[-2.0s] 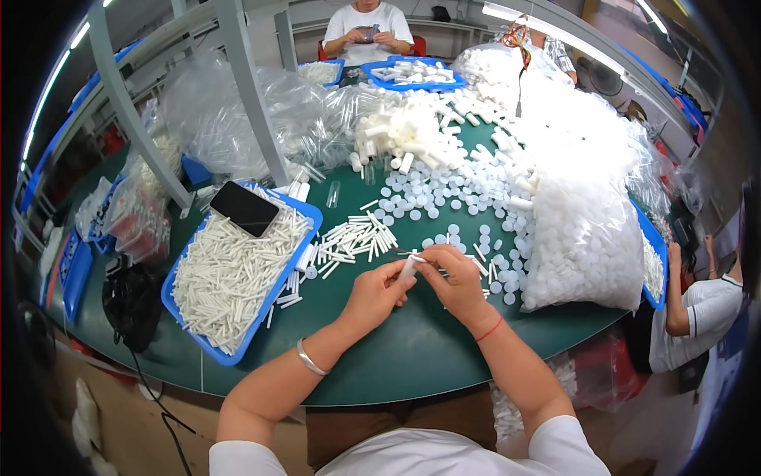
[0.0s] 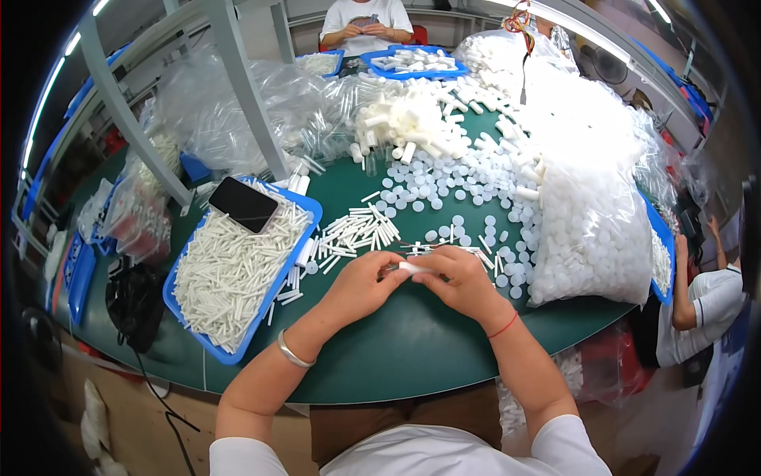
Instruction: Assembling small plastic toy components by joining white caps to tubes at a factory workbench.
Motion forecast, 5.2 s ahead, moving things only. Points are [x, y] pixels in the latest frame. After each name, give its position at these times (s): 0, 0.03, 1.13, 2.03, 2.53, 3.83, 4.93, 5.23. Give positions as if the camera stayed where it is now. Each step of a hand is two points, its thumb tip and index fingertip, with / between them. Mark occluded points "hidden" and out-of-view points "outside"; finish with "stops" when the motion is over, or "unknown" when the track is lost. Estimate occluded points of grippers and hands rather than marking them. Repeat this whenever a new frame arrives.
white plastic cylinder: [413, 269] [409, 272] [416, 287] [431, 331] hidden hidden hidden hidden
thin white stick: hidden hidden hidden hidden hidden hidden [399, 242] [413, 249]
left hand: [406, 274]/[400, 265] [408, 277]/[400, 268] [410, 273]/[413, 302] [431, 291]/[454, 321] [533, 457]/[549, 439] [406, 264]/[398, 262] [396, 248]/[400, 243] [407, 253]/[413, 249]
right hand: [420, 275]/[415, 259] [419, 279]/[413, 262] [412, 292]/[389, 272] [433, 353]/[437, 299] [519, 426]/[535, 407] [431, 242]/[435, 241] [431, 243]/[427, 237] [439, 253]/[432, 249]

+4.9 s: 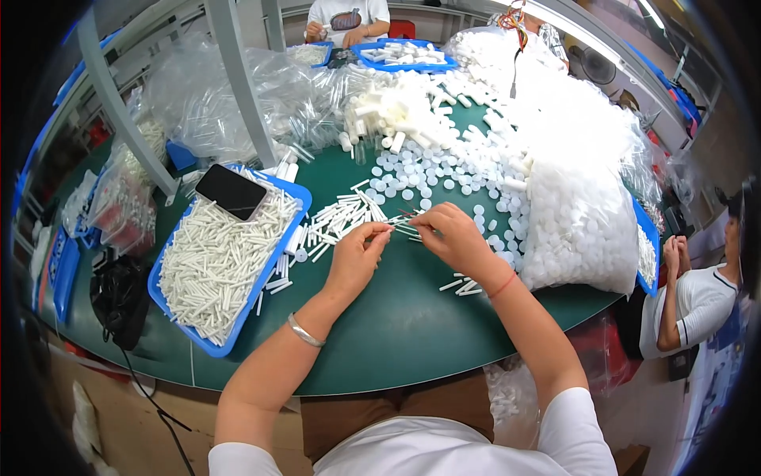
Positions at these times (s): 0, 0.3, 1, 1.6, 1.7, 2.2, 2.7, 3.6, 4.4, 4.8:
thin white stick: [388, 230] [403, 236] [422, 251] [450, 248] [439, 230] [478, 214] [476, 214] [463, 219] [463, 220] [458, 231]
round translucent cap: hidden hidden hidden hidden hidden [397, 188] [404, 199] [420, 224] [415, 226] [415, 231]
left hand: [386, 235]/[389, 230] [396, 240]/[403, 236] [410, 259]/[411, 250] [423, 215]/[426, 207] [411, 197]/[416, 189] [396, 196]/[400, 189] [391, 201]/[399, 189] [413, 223]/[416, 215] [415, 229]/[415, 214] [413, 226]/[415, 223]
right hand: [421, 230]/[417, 224] [429, 240]/[422, 236] [425, 257]/[424, 245] [439, 247]/[447, 243] [444, 239]/[450, 238] [461, 216]/[459, 214] [462, 211]/[455, 208] [450, 222]/[446, 215] [448, 223]/[445, 221] [443, 232]/[444, 227]

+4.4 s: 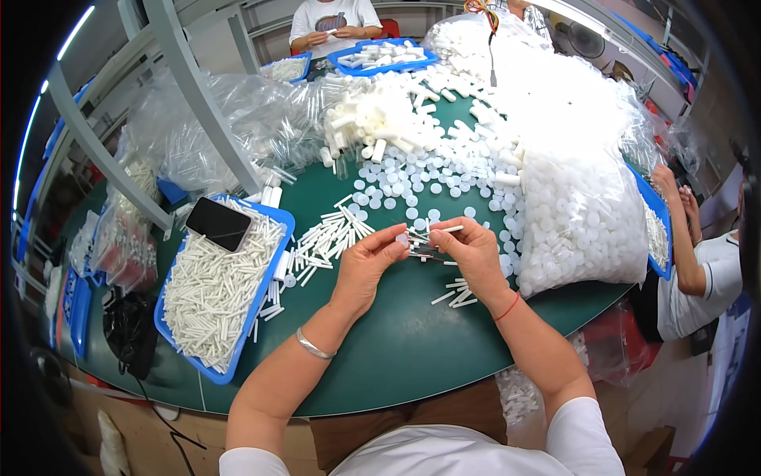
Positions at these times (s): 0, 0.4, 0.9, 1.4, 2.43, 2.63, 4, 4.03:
round translucent cap: [402, 239] [402, 245] [417, 244] [437, 229] hidden hidden hidden hidden
left hand: [401, 243]/[401, 227] [398, 240]/[403, 235] [418, 248]/[415, 237] [371, 163]/[363, 158] [369, 161]/[362, 159] [367, 158]/[362, 158] [385, 273]/[377, 254] [386, 274]/[379, 255]
right hand: [434, 234]/[432, 231] [431, 244]/[431, 238] [426, 241]/[421, 244] [449, 223]/[444, 226] [432, 231]/[423, 231] [427, 235]/[418, 234] [408, 284]/[396, 254] [405, 287]/[393, 255]

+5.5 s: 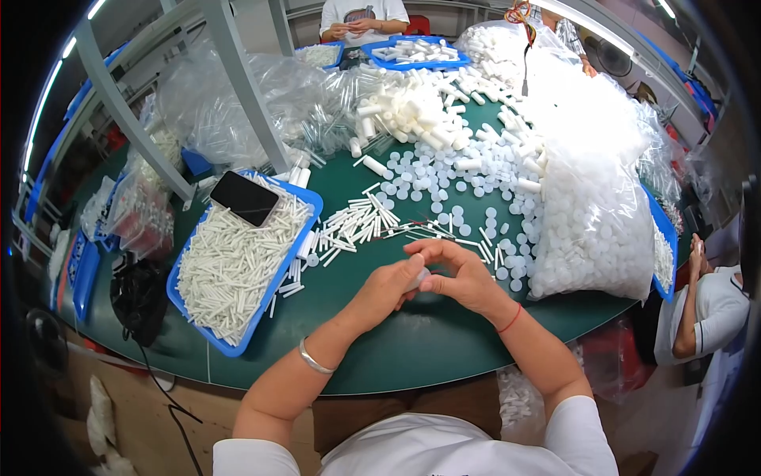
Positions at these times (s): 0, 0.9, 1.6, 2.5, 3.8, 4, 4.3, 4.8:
white plastic cylinder: [419, 278] [415, 288] [495, 383] hidden hidden hidden hidden hidden
round translucent cap: hidden hidden hidden hidden [407, 249] [412, 256] [397, 252] [392, 240]
left hand: [418, 260]/[422, 285] [418, 254]/[424, 293] [497, 346]/[513, 380] [395, 224]/[393, 219] [401, 246]/[413, 240] [403, 249]/[415, 243] [391, 242]/[402, 240] [379, 234]/[393, 228]
right hand: [422, 285]/[411, 259] [426, 267]/[403, 248] [487, 401]/[508, 361] [469, 257]/[473, 261] [433, 245]/[428, 240] [428, 252]/[425, 247] stops

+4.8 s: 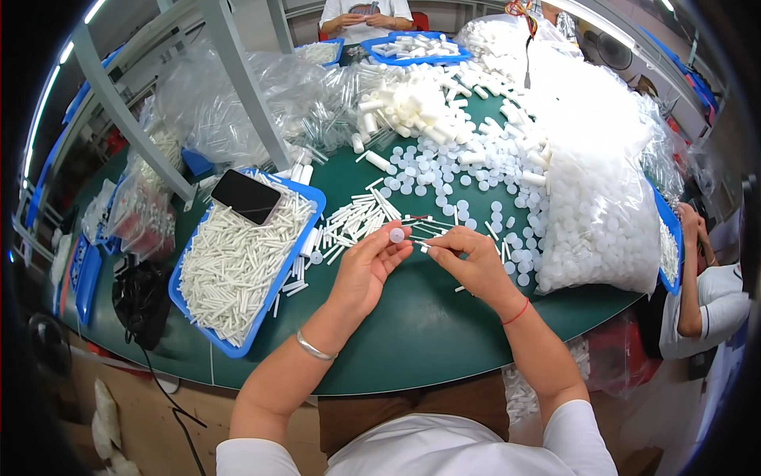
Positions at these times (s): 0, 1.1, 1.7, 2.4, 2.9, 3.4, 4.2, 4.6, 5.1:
round translucent cap: [397, 236] [413, 253] [424, 254] [461, 203] [467, 215] [446, 227] hidden hidden hidden
thin wire piece with white tip: [422, 246] [422, 255] hidden hidden [449, 228] [435, 235] hidden hidden hidden
thin white stick: hidden hidden hidden hidden [431, 236] [432, 236] [433, 235] [444, 224] [426, 232]
white plastic cylinder: [378, 161] [378, 161] [378, 161] [378, 161] [378, 161] [378, 161] [378, 161] [379, 162] [420, 245]
left hand: [384, 230]/[398, 224] [410, 251]/[415, 246] [424, 262]/[419, 249] [382, 203]/[381, 200] [428, 240]/[432, 234] [427, 244]/[428, 239] [422, 223]/[418, 225] [376, 167]/[379, 160] [424, 244]/[427, 227]
right hand: [434, 253]/[430, 244] [437, 257]/[431, 249] [437, 258]/[434, 254] [467, 210]/[463, 213] [455, 221]/[451, 223] [437, 242]/[432, 231] [443, 250]/[441, 237] [452, 235]/[452, 223] [439, 240]/[440, 227]

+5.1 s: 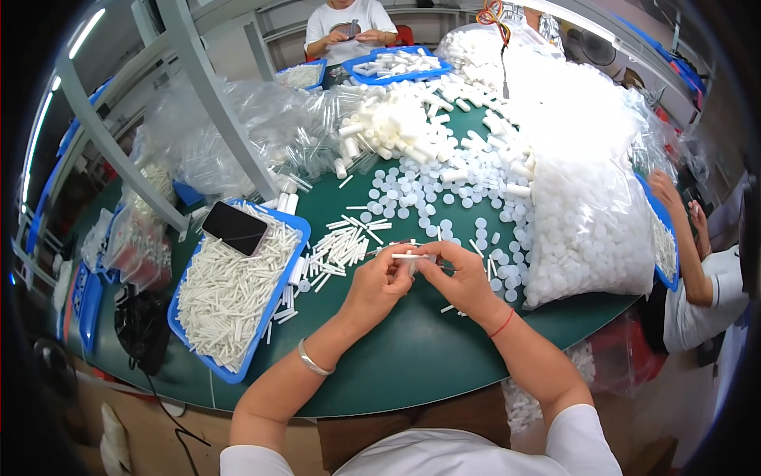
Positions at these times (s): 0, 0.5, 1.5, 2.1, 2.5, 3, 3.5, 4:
white plastic cylinder: [404, 269] [404, 283] [419, 262] [415, 265] [422, 255] [436, 240] [426, 257] [413, 280]
left hand: [408, 267]/[411, 250] [408, 274]/[419, 265] [379, 185]/[370, 171] [342, 138]/[326, 125] [368, 152]/[357, 145] [380, 164]/[377, 151] [407, 255]/[408, 249] [397, 278]/[402, 284]
right hand: [422, 263]/[422, 250] [420, 274]/[419, 263] [423, 279]/[430, 262] [419, 286]/[425, 267] [425, 272]/[429, 254] [436, 252]/[440, 236] [430, 264]/[425, 245] [421, 288]/[415, 271]

